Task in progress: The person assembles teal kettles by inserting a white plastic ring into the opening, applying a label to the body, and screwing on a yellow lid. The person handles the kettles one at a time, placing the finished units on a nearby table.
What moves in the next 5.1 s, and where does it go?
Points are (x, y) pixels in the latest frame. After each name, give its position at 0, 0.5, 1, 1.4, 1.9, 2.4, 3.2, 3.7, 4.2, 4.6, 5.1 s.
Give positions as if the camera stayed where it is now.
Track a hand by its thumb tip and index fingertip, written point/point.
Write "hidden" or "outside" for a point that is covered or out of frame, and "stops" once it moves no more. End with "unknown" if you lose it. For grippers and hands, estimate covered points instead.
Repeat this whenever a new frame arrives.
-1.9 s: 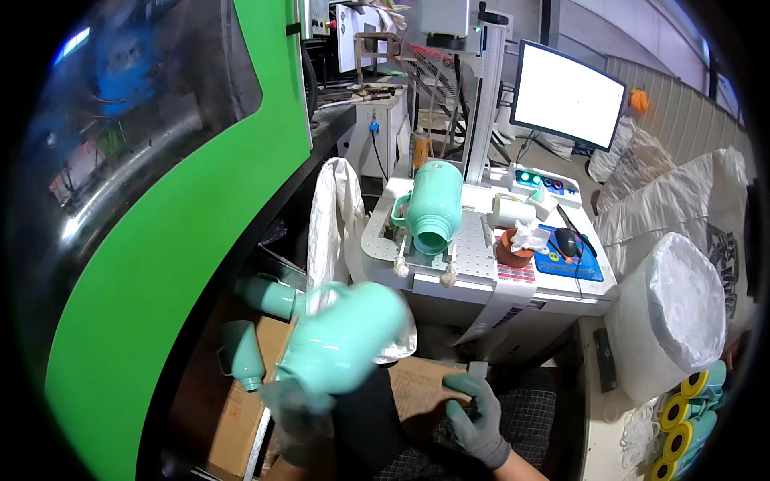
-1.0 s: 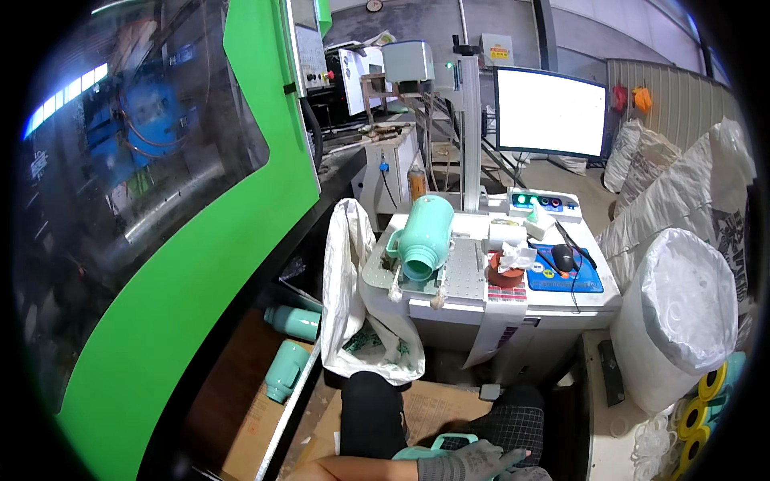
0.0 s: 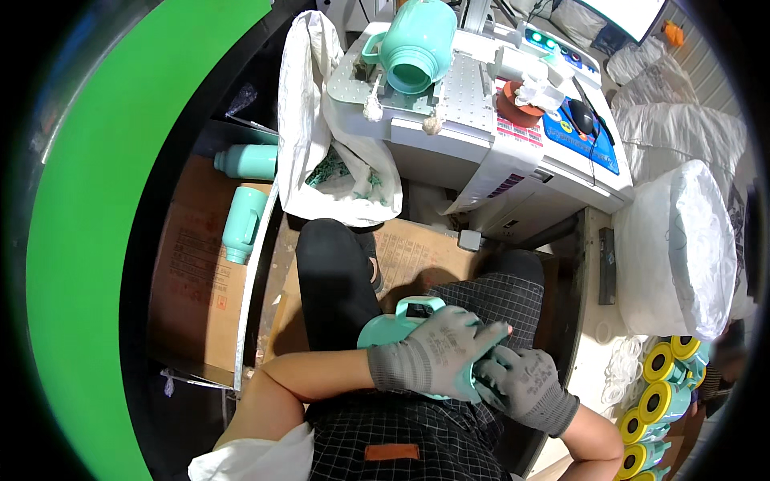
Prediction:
teal kettle: (415, 346) (411, 357) (416, 350) (472, 362) (484, 372) (465, 362) (473, 347) (464, 359) (491, 332) stops
white plastic ring: hidden hidden hidden (615, 333) (611, 331) (541, 359) hidden hidden hidden hidden hidden
strip of label backing paper: (503, 168) (503, 168) (503, 168) (503, 168) (503, 168) (503, 168) (503, 168) (503, 168) (488, 159) (513, 169) (519, 153)
teal plastic sprue piece: (484, 375) (457, 233) hidden hidden hidden hidden hidden hidden hidden hidden hidden
left hand: (473, 398)/(506, 328) (464, 410)/(492, 349) (462, 405)/(488, 349) (420, 369)/(470, 320) (438, 371)/(495, 333) (440, 372)/(444, 364) (450, 342)/(466, 324) (458, 330)/(463, 324) (473, 191)/(450, 176) (495, 207)/(494, 190) (521, 189)/(521, 178)
right hand: (483, 392)/(481, 368) (453, 237)/(483, 185) (467, 298)/(470, 282) (569, 359)/(570, 357) (588, 328)/(595, 332) (482, 353)/(513, 326) (436, 374)/(452, 355) (445, 378)/(463, 365) (543, 340)/(552, 317) (528, 203)/(520, 192) (521, 198)/(515, 187)

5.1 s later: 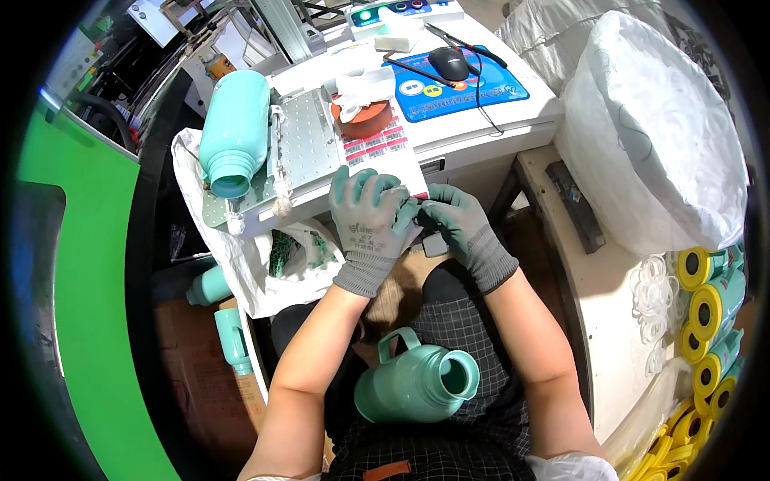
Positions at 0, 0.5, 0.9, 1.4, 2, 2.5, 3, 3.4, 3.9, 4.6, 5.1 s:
teal kettle: (414, 384) (414, 384) (405, 404) (369, 395) (420, 293) (265, 142) (226, 125) (234, 130) stops
teal kettle: (235, 130) (235, 130) (235, 130) (235, 130) (235, 130) (245, 399) (335, 412) (370, 407) (384, 381) (390, 378) (372, 360)
yellow lid: hidden hidden hidden hidden hidden hidden hidden hidden outside outside (663, 429)
red and white barcode label: (411, 198) (422, 358) (439, 419) (341, 377) (430, 199) (228, 115) hidden hidden hidden hidden (418, 400)
strip of label backing paper: (387, 166) (382, 189) stops
left hand: (411, 203)/(402, 194) (425, 371)/(421, 359) (435, 439)/(430, 432) (325, 389)/(324, 385) (265, 229)/(232, 192) (296, 437)/(217, 402) (363, 421)/(325, 369) (351, 417)/(329, 359) (368, 376)/(350, 319) (368, 368)/(367, 314) (302, 343)/(299, 307)
right hand: (424, 206)/(415, 195) (515, 322)/(494, 336) (483, 434)/(496, 378) (440, 437)/(461, 375) (515, 366)/(529, 283) (326, 207)/(330, 113) (243, 183)/(215, 147) (286, 285)/(268, 238) (661, 422)/(675, 423) outside/(652, 478) (674, 425)/(681, 410)

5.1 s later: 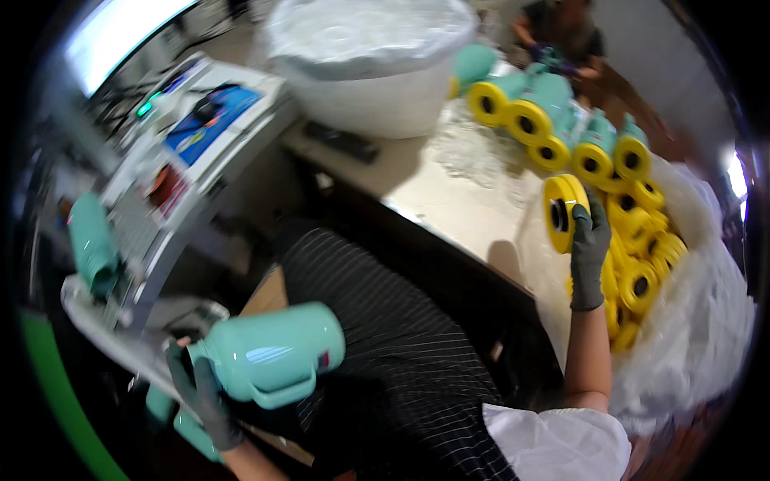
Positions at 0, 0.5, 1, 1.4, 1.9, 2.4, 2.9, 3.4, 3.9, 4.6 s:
teal kettle: (267, 354) (269, 335) (260, 328) (324, 321) (500, 82) hidden hidden hidden hidden hidden
teal kettle: (195, 433) (195, 433) (195, 433) (195, 433) (195, 433) (195, 433) (202, 434) (170, 431) (292, 358) (294, 355)
yellow lid: (563, 213) (279, 284) (296, 266) (359, 233) (474, 135) hidden hidden hidden hidden hidden
red and white barcode label: (322, 360) (285, 311) (305, 307) (409, 191) (477, 119) hidden hidden hidden hidden hidden
teal plastic sprue piece: hidden hidden hidden hidden hidden hidden hidden hidden (328, 343) (386, 318)
left hand: (197, 359)/(184, 338) (233, 374)/(241, 360) (207, 388)/(216, 371) (295, 402)/(268, 383) (345, 323)/(303, 260) (280, 349)/(244, 337) (226, 426)/(214, 441) (205, 454)/(195, 461) (349, 350)/(303, 315) (379, 332)/(349, 275)
right hand: (578, 205)/(574, 192) (329, 306)/(308, 263) (344, 280)/(329, 255) (388, 231)/(367, 246) (504, 132)/(489, 118) (457, 134)/(453, 124) (331, 241)/(324, 233) (245, 373)/(226, 349) (359, 325)/(351, 323) (386, 326)/(384, 311)

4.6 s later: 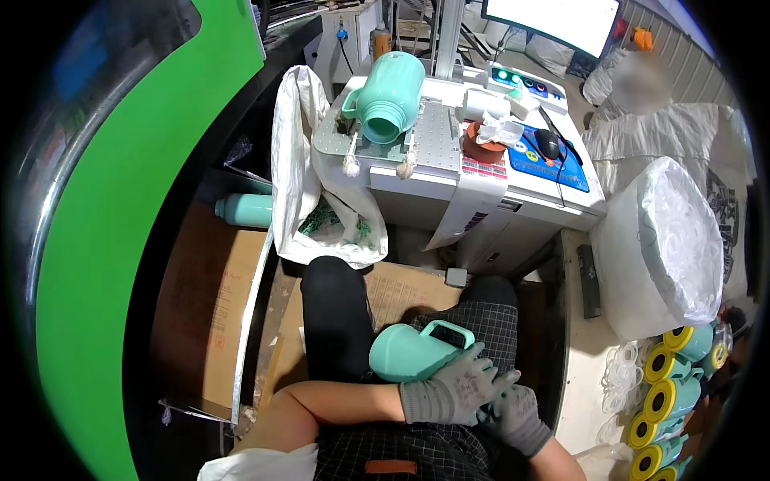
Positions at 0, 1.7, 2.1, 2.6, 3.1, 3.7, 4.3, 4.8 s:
teal kettle: (421, 355) (482, 367) (472, 363) (457, 351) (460, 359) (478, 341) stops
white plastic ring: hidden (555, 325) (469, 321) hidden hidden hidden hidden hidden
strip of label backing paper: (469, 207) (469, 207) (469, 207) (469, 207) (469, 207) (464, 196) (488, 192) (486, 193)
left hand: (476, 411)/(517, 367) (454, 362)/(476, 296) (450, 361)/(460, 341) (441, 343)/(451, 330) (445, 333)/(453, 322) (453, 226)/(447, 216) (481, 235)/(485, 215) (485, 232)/(483, 223)
right hand: (480, 412)/(492, 404) (576, 341)/(580, 334) (445, 370)/(457, 336) (431, 370)/(452, 358) (442, 377)/(451, 363) (527, 307)/(523, 296) (486, 241)/(482, 230) (479, 245)/(479, 232)

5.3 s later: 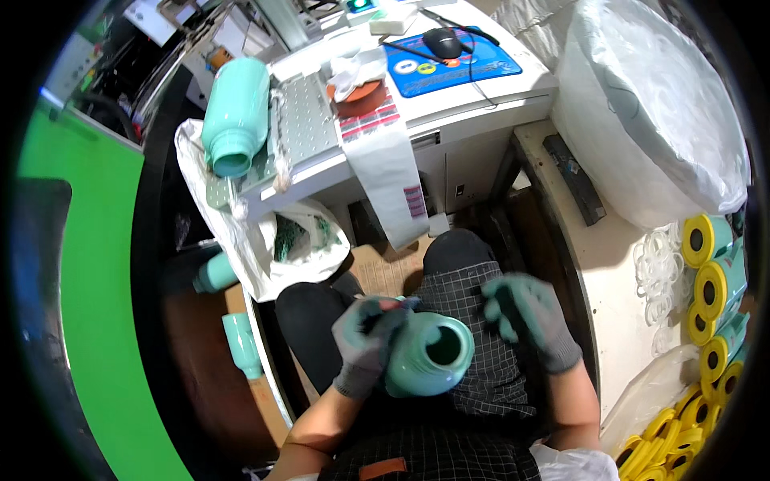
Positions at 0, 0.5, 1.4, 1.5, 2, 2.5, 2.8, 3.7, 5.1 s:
teal kettle: (236, 114) (236, 114) (236, 114) (236, 114) (229, 118) (340, 390) (334, 388) (385, 362) (405, 296)
teal kettle: (428, 354) (403, 365) (372, 365) (372, 363) (434, 204) (218, 118) (231, 107) (237, 113) (237, 113)
red and white barcode label: (395, 304) (390, 361) (346, 337) (360, 314) (439, 108) hidden hidden hidden (423, 275)
left hand: (398, 311)/(395, 305) (391, 382)/(379, 371) (332, 357)/(288, 334) (357, 341)/(323, 308) (246, 174)/(242, 140) (359, 391)/(319, 333) (355, 389)/(316, 337) (361, 340)/(359, 289) (330, 317)/(334, 305)
right hand: (509, 284)/(489, 286) (475, 406)/(494, 346) (443, 414)/(467, 344) (441, 413)/(463, 337) (530, 299)/(560, 200) (250, 174)/(218, 134) (245, 167)/(221, 132) (660, 344)/(680, 338) (546, 297)/(547, 278)

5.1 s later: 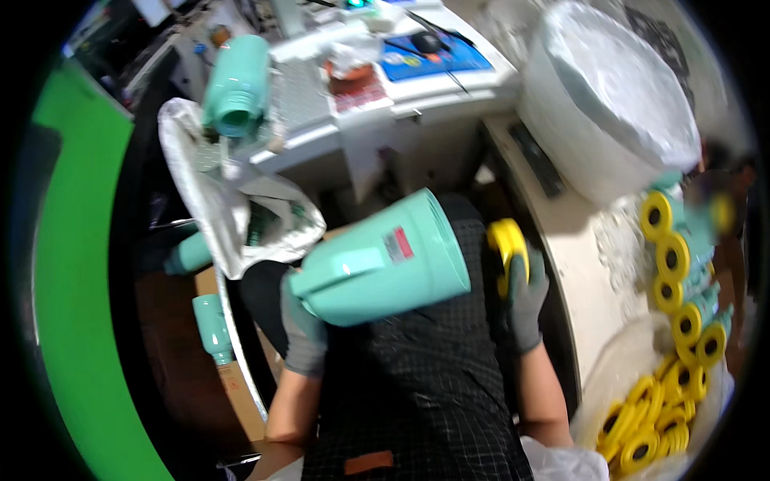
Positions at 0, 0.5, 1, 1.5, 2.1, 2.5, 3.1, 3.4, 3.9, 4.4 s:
teal kettle: (383, 262) (397, 274) (388, 277) (395, 281) (440, 272) (380, 274) (643, 230) (699, 193) hidden hidden
yellow lid: (508, 255) (479, 258) (488, 254) (507, 258) (617, 290) (460, 276) (602, 288) (694, 202) hidden hidden
red and white barcode label: (398, 244) (415, 248) (418, 247) (430, 252) (475, 265) (392, 286) (644, 208) (693, 186) hidden hidden
left hand: (310, 282)/(313, 272) (319, 282)/(331, 265) (293, 291)/(292, 273) (285, 298)/(266, 271) (285, 266)/(293, 247) (258, 263)/(277, 245) (444, 328)/(427, 264) (409, 291)/(411, 247) (395, 292)/(385, 256) (250, 310)/(234, 308)
right hand: (517, 257)/(516, 243) (482, 295)/(493, 232) (501, 286)/(496, 233) (511, 287)/(502, 246) (678, 262)/(621, 168) (615, 313)/(597, 228) (622, 269)/(614, 248) (685, 214)/(679, 197) (717, 112)/(716, 109) (454, 284)/(453, 253)

